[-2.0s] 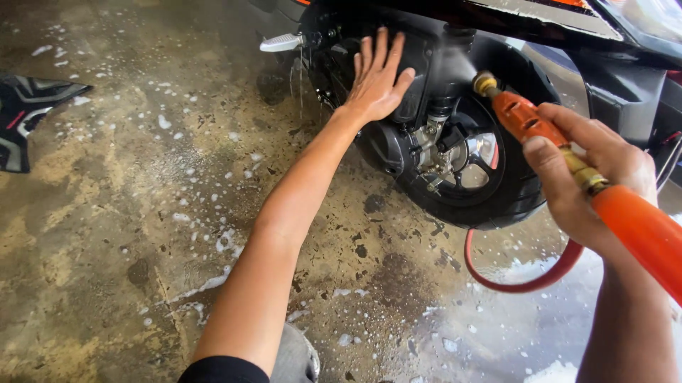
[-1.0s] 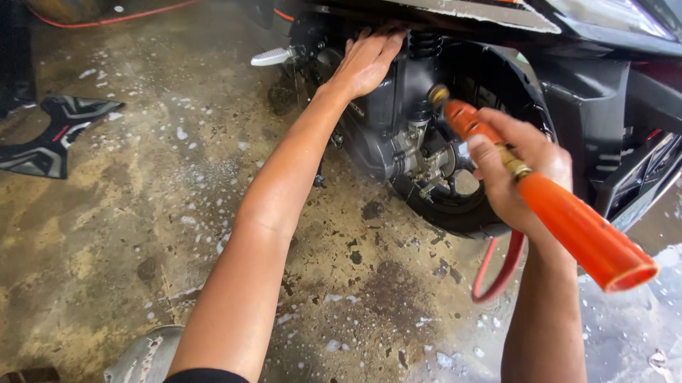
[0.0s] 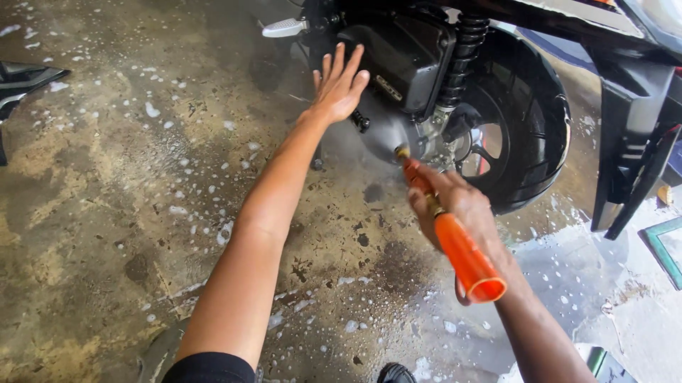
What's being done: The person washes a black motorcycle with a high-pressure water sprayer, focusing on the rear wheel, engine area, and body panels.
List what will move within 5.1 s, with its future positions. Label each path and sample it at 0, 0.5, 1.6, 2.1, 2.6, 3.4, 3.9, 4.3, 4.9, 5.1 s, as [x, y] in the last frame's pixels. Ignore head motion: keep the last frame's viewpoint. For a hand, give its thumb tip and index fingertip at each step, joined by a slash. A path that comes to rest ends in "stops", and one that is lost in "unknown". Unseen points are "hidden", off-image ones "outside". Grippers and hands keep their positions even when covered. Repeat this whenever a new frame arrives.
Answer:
orange water spray gun with hose: [435, 207] [386, 160] [330, 122] [344, 113] [361, 105] [364, 109] [363, 104] [361, 91] [372, 71] [362, 68]
left hand: [365, 74]/[359, 43] [328, 100]/[313, 75] [291, 77]/[287, 66] [288, 71]/[282, 59] [277, 64]/[270, 53] [283, 46]/[272, 30] [289, 27]/[291, 26] [296, 23]/[284, 35] [289, 24]/[282, 43] [287, 23]/[281, 36]
right hand: [414, 196]/[416, 171] [363, 148]/[376, 126] [314, 106]/[324, 77] [323, 96]/[338, 71] [330, 89]/[344, 64] [340, 97]/[346, 72] [333, 89]/[345, 64] [339, 72]/[352, 46] [342, 50]/[355, 35] [335, 50]/[344, 31]

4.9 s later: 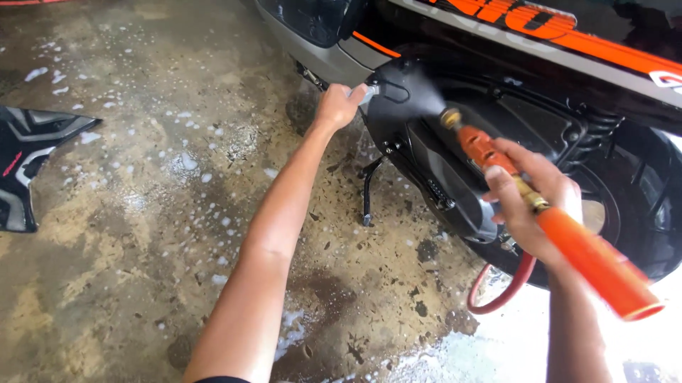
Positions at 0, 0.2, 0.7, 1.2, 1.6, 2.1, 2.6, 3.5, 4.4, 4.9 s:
orange water spray gun with hose: [530, 197] [512, 188] [538, 191] [548, 162] [547, 177] [534, 189] [520, 204] [575, 197] [544, 205] [490, 187]
silver folding passenger footpeg: [362, 94] [364, 88] [362, 90] [358, 92] [357, 101] [394, 86] [392, 91] stops
left hand: [365, 86]/[352, 102] [360, 83]/[349, 94] [355, 83]/[342, 93] [366, 101]/[360, 85] [295, 49]/[303, 65] [367, 56]/[360, 71] [377, 86]/[366, 83] [367, 75]/[355, 74] [356, 71]/[351, 70] [341, 102]/[336, 100]
right hand: [491, 169]/[497, 143] [480, 168]/[483, 138] [521, 159]/[541, 129] [517, 144]/[522, 120] [505, 150]/[510, 127] [490, 170]/[492, 141] [487, 183]/[492, 153] [528, 164]/[539, 139] [505, 185]/[506, 156] [459, 166]/[464, 144]

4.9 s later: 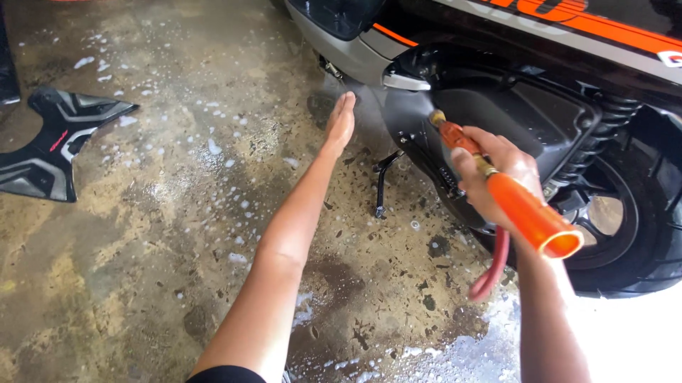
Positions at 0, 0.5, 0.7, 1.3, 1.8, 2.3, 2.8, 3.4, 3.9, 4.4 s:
orange water spray gun with hose: [486, 170] [403, 170] [378, 163] [338, 148] [377, 147] [388, 152] [364, 165] [381, 192] [421, 211] [440, 225]
left hand: [349, 93]/[345, 93] [323, 93]/[319, 96] [317, 98]/[317, 100] [276, 97]/[277, 100] [275, 98]/[278, 101] [301, 97]/[302, 101] [305, 104]/[307, 110] [317, 102]/[312, 110] [348, 127]/[337, 129] [367, 152]/[353, 152]
right hand: [457, 148]/[462, 128] [387, 158]/[396, 133] [364, 150]/[372, 126] [325, 136]/[330, 111] [366, 136]/[375, 116] [377, 141]/[387, 120] [358, 151]/[371, 134] [371, 187]/[389, 169] [410, 200]/[419, 180] [422, 215]/[430, 196]

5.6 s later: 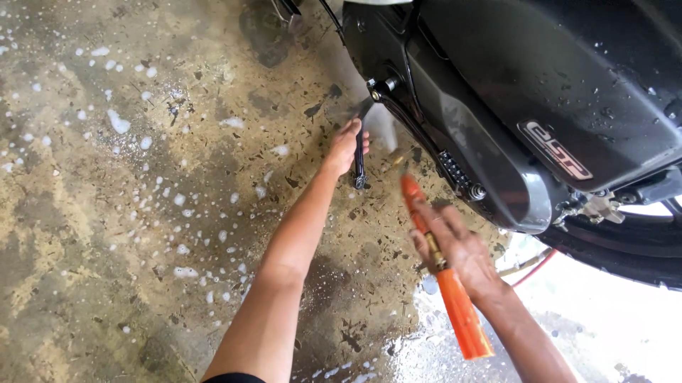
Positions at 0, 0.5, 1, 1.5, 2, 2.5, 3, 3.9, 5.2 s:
orange water spray gun with hose: [437, 255] [420, 239] [420, 241] [410, 223] [412, 226] [414, 232] [415, 224] [426, 271] [515, 339]
left hand: [356, 122]/[360, 116] [365, 135]/[360, 111] [358, 159]/[360, 155] [352, 99]/[357, 102] [362, 88]/[371, 85] [352, 71]/[367, 75] [354, 82]/[367, 84] [349, 126]/[344, 145] [313, 79]/[304, 68]
right hand: [412, 236]/[411, 210] [405, 226]/[396, 203] [404, 231]/[395, 205] [398, 211]/[397, 181] [397, 213]/[396, 186] [400, 212]/[401, 184] [401, 208]/[401, 180] [410, 265]/[397, 233] [488, 317]/[505, 276]

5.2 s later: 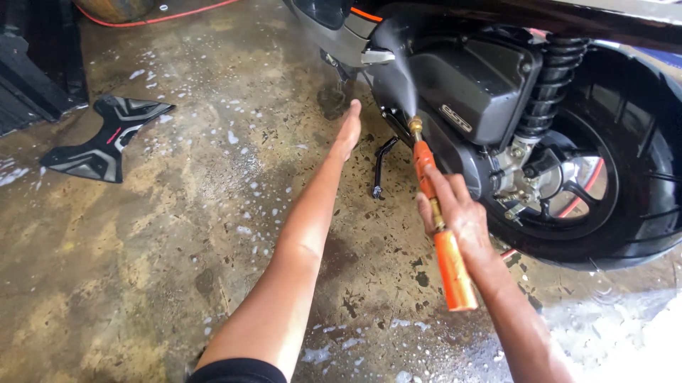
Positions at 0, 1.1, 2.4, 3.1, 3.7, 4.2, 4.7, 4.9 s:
orange water spray gun with hose: [437, 215] [502, 249] [542, 265] outside outside outside outside outside
left hand: [355, 101]/[354, 105] [422, 97]/[412, 92] [415, 94]/[388, 88] [464, 104]/[423, 93] [475, 68]/[439, 51] [494, 91]/[443, 79] [485, 120]/[443, 109] [487, 129]/[447, 117]
right hand: [419, 195]/[427, 169] [475, 222]/[487, 197] [520, 251]/[521, 214] [651, 270]/[663, 232] [676, 234]/[678, 194] outside outside outside

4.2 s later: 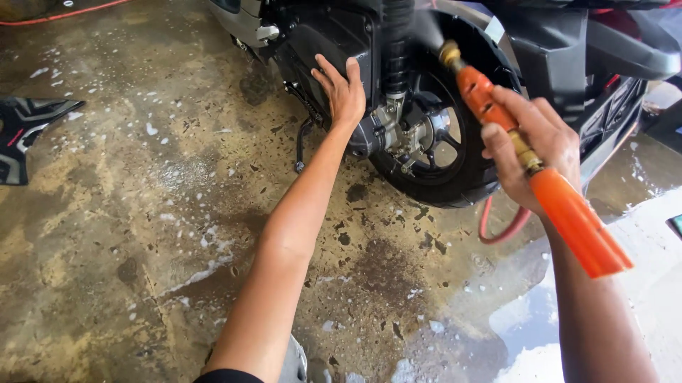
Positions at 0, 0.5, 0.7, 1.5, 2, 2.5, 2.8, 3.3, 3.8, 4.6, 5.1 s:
orange water spray gun with hose: [526, 154] [514, 198] [529, 202] [534, 214] [530, 206] [533, 214] [526, 226] [496, 262] [463, 212] [470, 186] [461, 163]
left hand: [349, 59]/[314, 55] [348, 85]/[321, 82] [352, 92]/[325, 88] [395, 74]/[368, 50] [386, 76]/[363, 56] [383, 80]/[361, 57] [382, 106]/[355, 78] [386, 140]/[365, 112] [381, 129]/[358, 107] [361, 84]/[353, 90] [351, 66]/[336, 59]
right hand: [482, 132]/[488, 100] [484, 184]/[486, 148] [495, 185]/[502, 148] [508, 188]/[526, 151] [504, 182]/[523, 149] [507, 191]/[521, 160] [505, 212]/[511, 181] [475, 252]/[471, 233] [446, 194]/[449, 171] [444, 161]/[458, 128] [441, 141]/[450, 108]

